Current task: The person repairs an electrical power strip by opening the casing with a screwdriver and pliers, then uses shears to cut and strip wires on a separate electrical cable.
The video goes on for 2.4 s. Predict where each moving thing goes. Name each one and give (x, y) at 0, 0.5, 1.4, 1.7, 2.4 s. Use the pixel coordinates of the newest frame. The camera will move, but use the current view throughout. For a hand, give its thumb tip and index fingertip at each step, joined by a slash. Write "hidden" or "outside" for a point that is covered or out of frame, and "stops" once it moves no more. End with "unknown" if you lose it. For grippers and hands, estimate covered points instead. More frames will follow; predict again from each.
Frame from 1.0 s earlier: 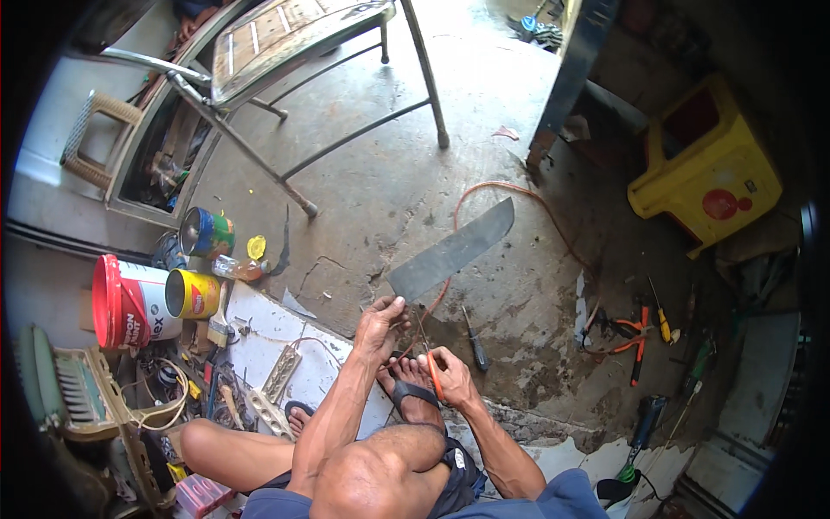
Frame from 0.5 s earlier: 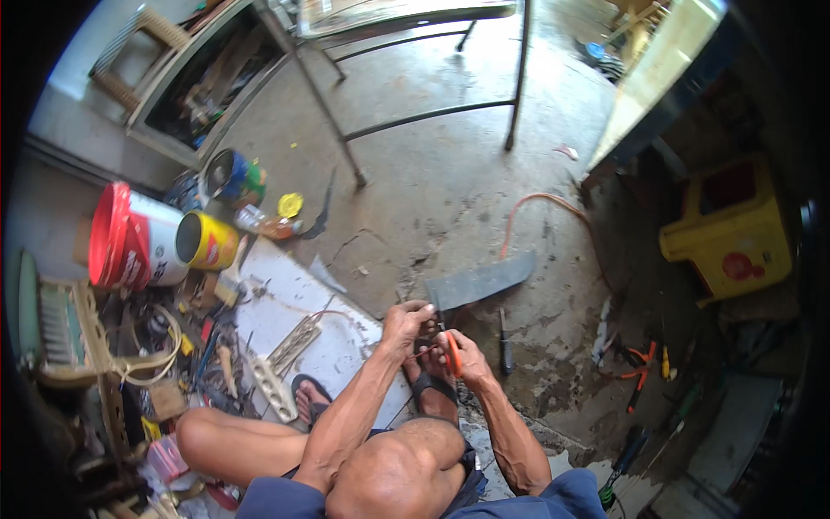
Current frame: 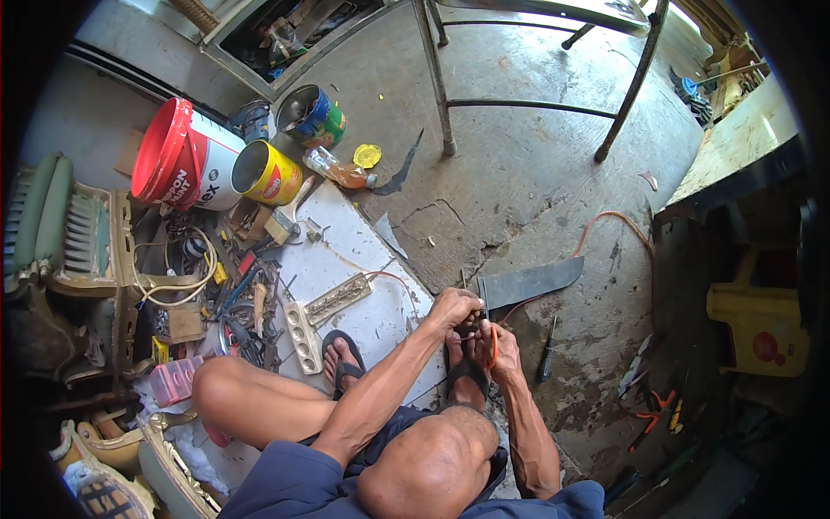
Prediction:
orange-handled scissors: (492, 340) (544, 306) (526, 312) (552, 283) (498, 310)
long dark gray sandpaper sheet: (532, 282) (560, 268) stops
small sandpaper strip with cream backing: hidden (484, 291) (485, 287) (514, 288) (495, 256)
left hand: (481, 302)/(480, 307) (483, 300)/(482, 301) (491, 294)/(496, 283) (498, 283)/(506, 266) (481, 265)/(482, 265)
right hand: (485, 319)/(478, 336) (538, 296)/(547, 304) (518, 303)/(516, 299) (529, 275)/(532, 280) (484, 308)/(495, 305)

